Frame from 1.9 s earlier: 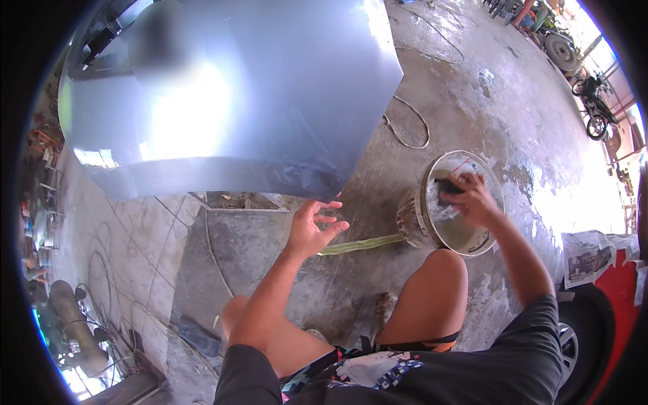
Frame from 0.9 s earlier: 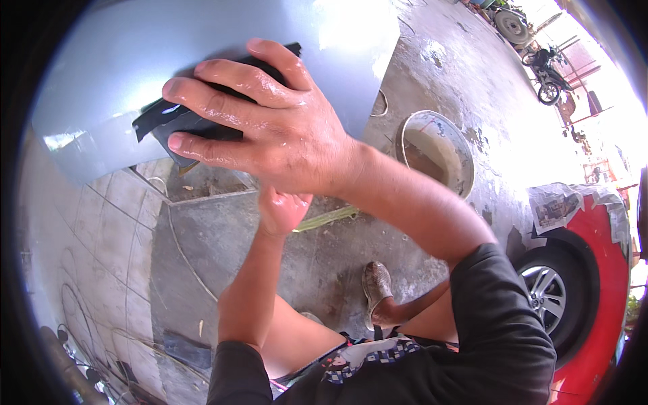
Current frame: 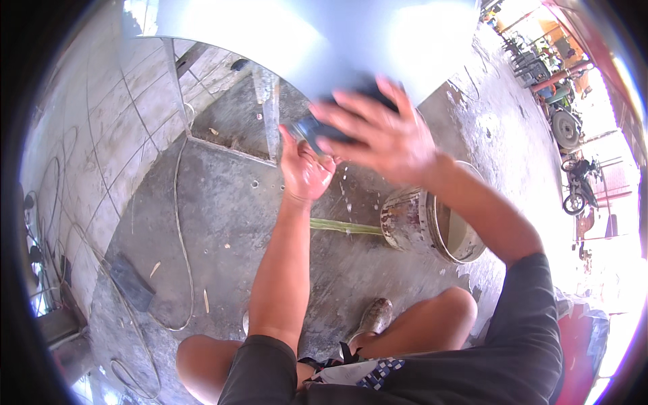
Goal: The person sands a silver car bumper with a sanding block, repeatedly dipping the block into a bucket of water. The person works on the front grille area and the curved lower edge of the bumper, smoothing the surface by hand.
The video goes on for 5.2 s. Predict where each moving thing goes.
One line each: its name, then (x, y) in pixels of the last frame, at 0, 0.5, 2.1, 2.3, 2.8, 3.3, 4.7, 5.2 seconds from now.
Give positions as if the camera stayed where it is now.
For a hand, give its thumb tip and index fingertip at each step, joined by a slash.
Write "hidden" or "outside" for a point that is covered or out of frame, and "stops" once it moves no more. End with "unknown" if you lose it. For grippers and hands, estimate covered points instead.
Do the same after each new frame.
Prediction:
yellow sanding block with black sandpaper: (344, 116) (314, 141) hidden (328, 145) (448, 202) (503, 162) (462, 52) (475, 48)
left hand: (274, 126)/(337, 120) (286, 128)/(335, 146) (274, 132)/(344, 138) (266, 135)/(328, 144) (346, 142)/(334, 133) (327, 125)/(323, 122) (296, 126)/(305, 132) (304, 131)/(317, 138)
right hand: (352, 133)/(320, 135) (361, 146)/(338, 145) unknown

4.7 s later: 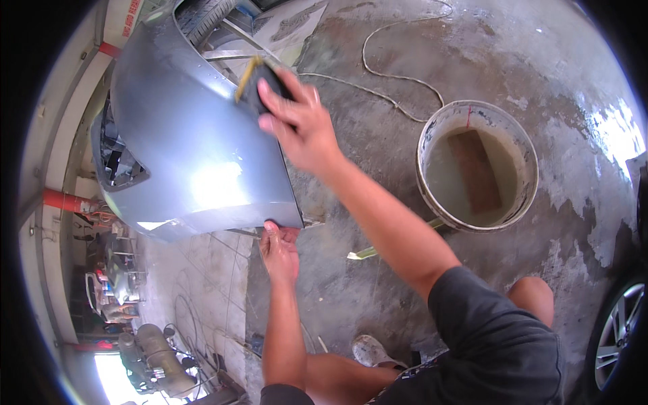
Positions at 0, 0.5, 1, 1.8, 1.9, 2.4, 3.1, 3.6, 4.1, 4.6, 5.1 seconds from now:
yellow sanding block with black sandpaper: (263, 89) (246, 91) (258, 308) (306, 316) (305, 318) (308, 305) (419, 162) (439, 170) (451, 175) (468, 165) (74, 205)
left hand: (261, 227)/(278, 218) (265, 228)/(280, 222) (264, 223)/(278, 219) (301, 328)/(289, 323) (312, 328)/(291, 315) (311, 317)/(295, 298) (433, 177)/(420, 155) (468, 187)/(466, 182) (493, 204)/(485, 178) (173, 157)/(171, 155) (147, 148)/(144, 134)
right hand: (262, 139)/(253, 107) (266, 133)/(240, 121) (360, 234)/(355, 221) (491, 155)/(491, 155) (482, 174)/(484, 173) (484, 194)/(490, 189) (365, 56)/(363, 42) (468, 166)/(471, 181) (460, 161)/(457, 177) (476, 170)/(466, 156) (150, 136)/(135, 132)

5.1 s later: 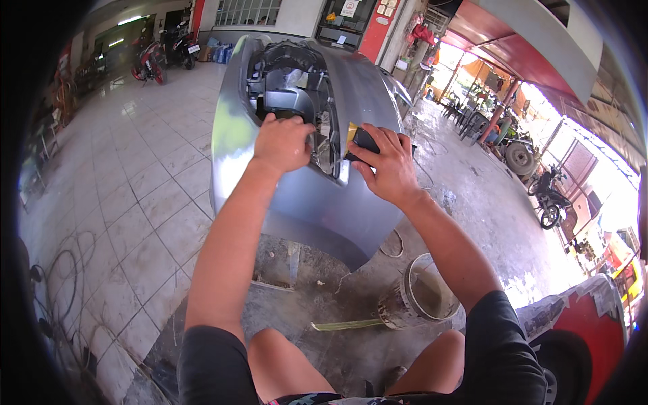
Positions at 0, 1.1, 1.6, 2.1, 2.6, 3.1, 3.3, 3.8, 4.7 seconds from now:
yellow sanding block with black sandpaper: (364, 144) (341, 62) (348, 80) (364, 133) (364, 179) (354, 167) (351, 145) (357, 173) (349, 89)
right hand: (356, 165)/(351, 147) (333, 71)/(329, 61) (347, 104)/(338, 95) (353, 153)/(348, 144) (351, 191)/(343, 179) (347, 189)/(339, 176) (348, 161)/(336, 153) (351, 185)/(341, 179) (345, 113)/(335, 104)

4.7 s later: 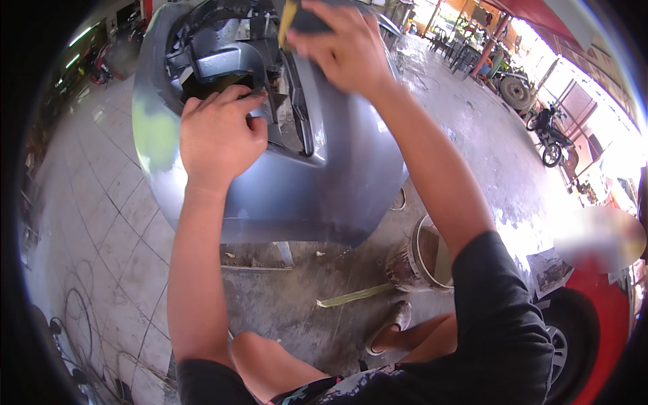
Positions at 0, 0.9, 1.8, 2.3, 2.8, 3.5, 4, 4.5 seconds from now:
yellow sanding block with black sandpaper: (304, 22) outside (315, 39) outside outside (280, 5) (314, 69) (326, 49)
left hand: (246, 119)/(256, 98) (263, 81)/(234, 115) (251, 110)/(251, 133) (257, 114)/(260, 139) (270, 109)/(273, 132) (261, 107)/(265, 134) (256, 104)/(258, 133) (252, 108)/(253, 136)
right hand: (306, 57)/(287, 47) (288, 1)/outside (319, 51)/(304, 42) (280, 6)/(265, 6) outside (294, 14)/(278, 15) (329, 84)/(305, 80) (321, 63)/(305, 53)

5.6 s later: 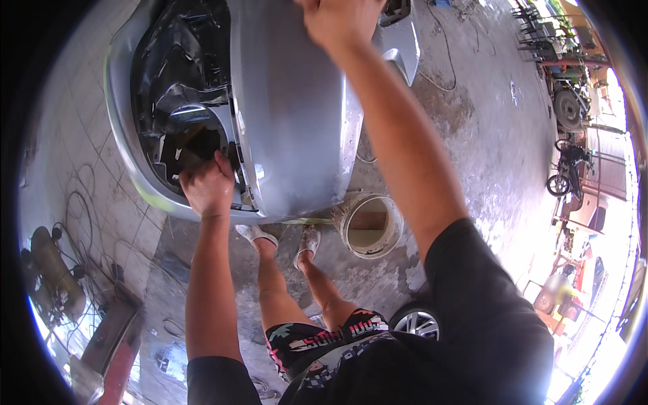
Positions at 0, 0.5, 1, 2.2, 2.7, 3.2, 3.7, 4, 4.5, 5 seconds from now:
yellow sanding block with black sandpaper: hidden (344, 50) (350, 140) (341, 173) (339, 205) (332, 157) (322, 79) (318, 213) (334, 181) (327, 208)
left hand: (217, 151)/(216, 171) (208, 156)/(207, 177) (200, 157)/(200, 177) (200, 163)/(188, 166) (207, 161)/(192, 165) (206, 158)/(190, 160) (201, 159)/(185, 161) (208, 155)/(194, 156) (201, 151)/(184, 152) (208, 150)/(191, 148)
right hand: outside (326, 68)/(321, 48) (328, 151)/(335, 136) (331, 165)/(337, 158) (333, 198)/(340, 195) (316, 151)/(326, 143) (299, 85)/(316, 68) (323, 206)/(330, 208) (315, 177)/(330, 172) (325, 202)/(330, 201)

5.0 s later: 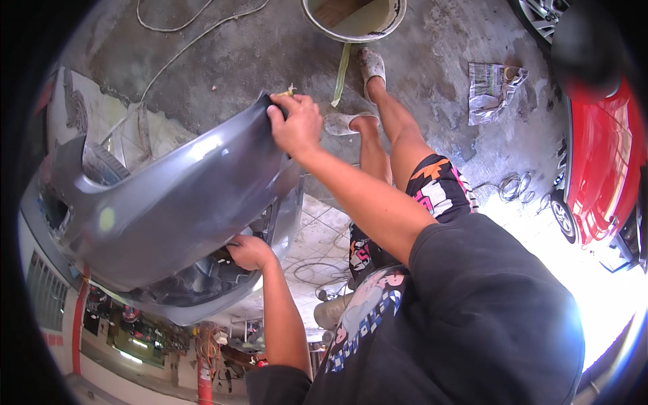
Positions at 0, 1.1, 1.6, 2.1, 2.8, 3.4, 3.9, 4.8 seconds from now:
yellow sanding block with black sandpaper: (280, 104) (276, 105) (261, 125) (265, 116) (121, 202) (107, 178) (109, 175) (56, 236)
left hand: (228, 234)/(232, 239) (227, 238)/(231, 242) (230, 244)/(233, 248) (228, 239)/(231, 242) (245, 217)/(254, 226) (252, 213)/(260, 223) (258, 210)/(258, 218) (247, 200)/(255, 213)
right hand: (270, 110)/(272, 99) (266, 104)/(271, 94) (252, 142)/(251, 129) (253, 125)/(253, 111) (140, 212)/(125, 222) (127, 183)/(114, 197) (128, 181)/(116, 195) (61, 238)/(59, 242)

